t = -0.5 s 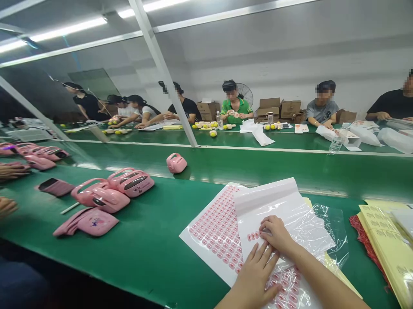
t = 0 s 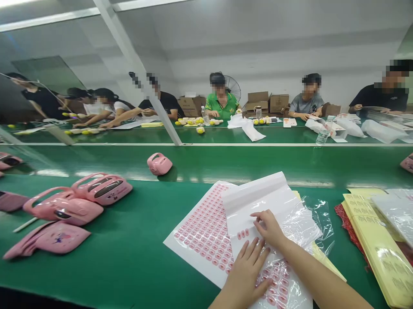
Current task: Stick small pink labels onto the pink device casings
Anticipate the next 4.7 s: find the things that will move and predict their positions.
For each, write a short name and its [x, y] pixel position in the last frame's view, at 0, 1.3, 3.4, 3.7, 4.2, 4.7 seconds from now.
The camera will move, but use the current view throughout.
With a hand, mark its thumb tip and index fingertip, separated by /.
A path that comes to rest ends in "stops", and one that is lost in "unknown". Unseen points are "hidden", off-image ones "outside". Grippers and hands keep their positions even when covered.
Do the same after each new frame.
pink device casing with handle: [159, 164] [159, 164] [182, 154] [216, 175] [270, 212] [274, 241]
left hand: [268, 281]/[272, 248] [266, 270]/[269, 257] [178, 157]/[179, 158] [225, 199]/[227, 198] [279, 249]/[287, 236] [245, 248]/[274, 227]
right hand: [256, 222]/[250, 217] [251, 231]/[240, 224] [254, 233]/[253, 220] [265, 211]/[273, 193] [286, 199]/[302, 179] [282, 206]/[291, 176]

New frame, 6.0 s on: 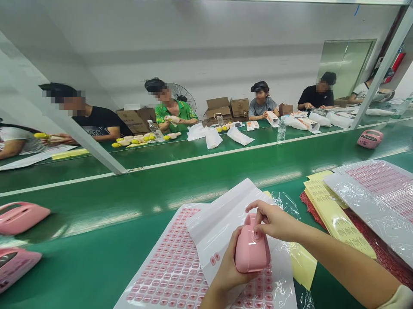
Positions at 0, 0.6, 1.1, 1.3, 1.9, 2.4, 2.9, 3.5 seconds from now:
pink device casing with handle: [252, 246] [249, 249] [248, 250] [242, 244] [225, 241] [226, 241] [226, 240] [226, 244]
left hand: [259, 272]/[248, 228] [257, 273]/[244, 228] [258, 272]/[240, 228] [240, 266]/[236, 228] [212, 246]/[226, 231] [213, 245]/[230, 227] [212, 245]/[232, 225] [209, 250]/[231, 222]
right hand: [258, 231]/[244, 214] [260, 233]/[245, 213] [259, 244]/[241, 227] [264, 222]/[257, 208] [238, 239]/[240, 243] [241, 236]/[242, 244] [240, 241]/[239, 238] [237, 236]/[244, 212]

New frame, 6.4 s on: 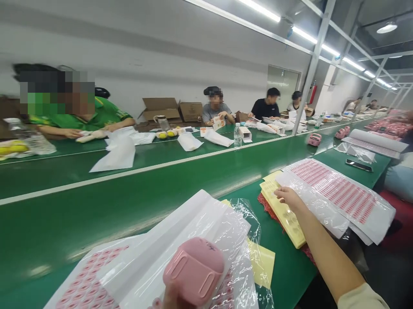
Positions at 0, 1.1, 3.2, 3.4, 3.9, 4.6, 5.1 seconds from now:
pink device casing with handle: [195, 270] [196, 264] [222, 168] [227, 166] stops
left hand: [168, 274]/[185, 257] [183, 272]/[182, 257] [230, 260]/[230, 255] [228, 261]/[229, 256] [220, 265]/[224, 263] [218, 268]/[222, 268] [220, 268]/[224, 268]
right hand: [271, 191]/[274, 195] [206, 263]/[202, 271] [220, 163]/[229, 149] [224, 176]/[228, 161] [276, 191]/[279, 193] stops

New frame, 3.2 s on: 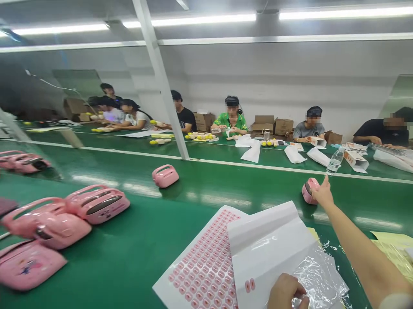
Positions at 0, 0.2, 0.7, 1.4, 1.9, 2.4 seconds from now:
left hand: [304, 303]/[306, 298] [305, 303]/[308, 298] [302, 301]/[304, 303] [303, 304]/[303, 307] [304, 306]/outside [303, 307]/[309, 306]
right hand: [312, 186]/[326, 174] [316, 202]/[324, 188] [411, 271]/[412, 278] [403, 268]/[405, 274] [408, 269]/outside [303, 272]/[300, 249]

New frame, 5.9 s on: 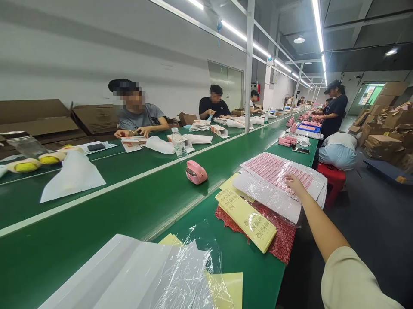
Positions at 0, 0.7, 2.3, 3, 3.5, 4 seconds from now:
right hand: [285, 177]/[285, 177] [182, 301]/[180, 280] outside unknown

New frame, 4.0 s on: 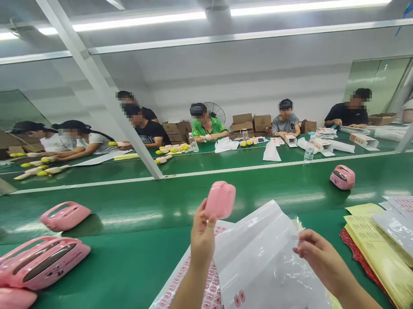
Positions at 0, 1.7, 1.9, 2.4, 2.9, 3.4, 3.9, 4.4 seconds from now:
pink device casing with handle: [220, 201] [272, 287] [273, 287] [273, 288] [270, 283] [271, 273] [220, 271] [206, 273]
left hand: [213, 212]/[213, 215] [254, 268]/[254, 253] [255, 266]/[253, 253] [255, 268]/[253, 255] [246, 265]/[257, 259] [245, 271]/[250, 244] [188, 291]/[207, 247] [179, 288]/[200, 252]
right hand: [306, 242]/[299, 239] [279, 279]/[284, 278] [278, 276]/[281, 278] [277, 277]/[280, 282] outside [388, 250]/[389, 256] [325, 243]/[319, 238] [244, 299]/[242, 301]

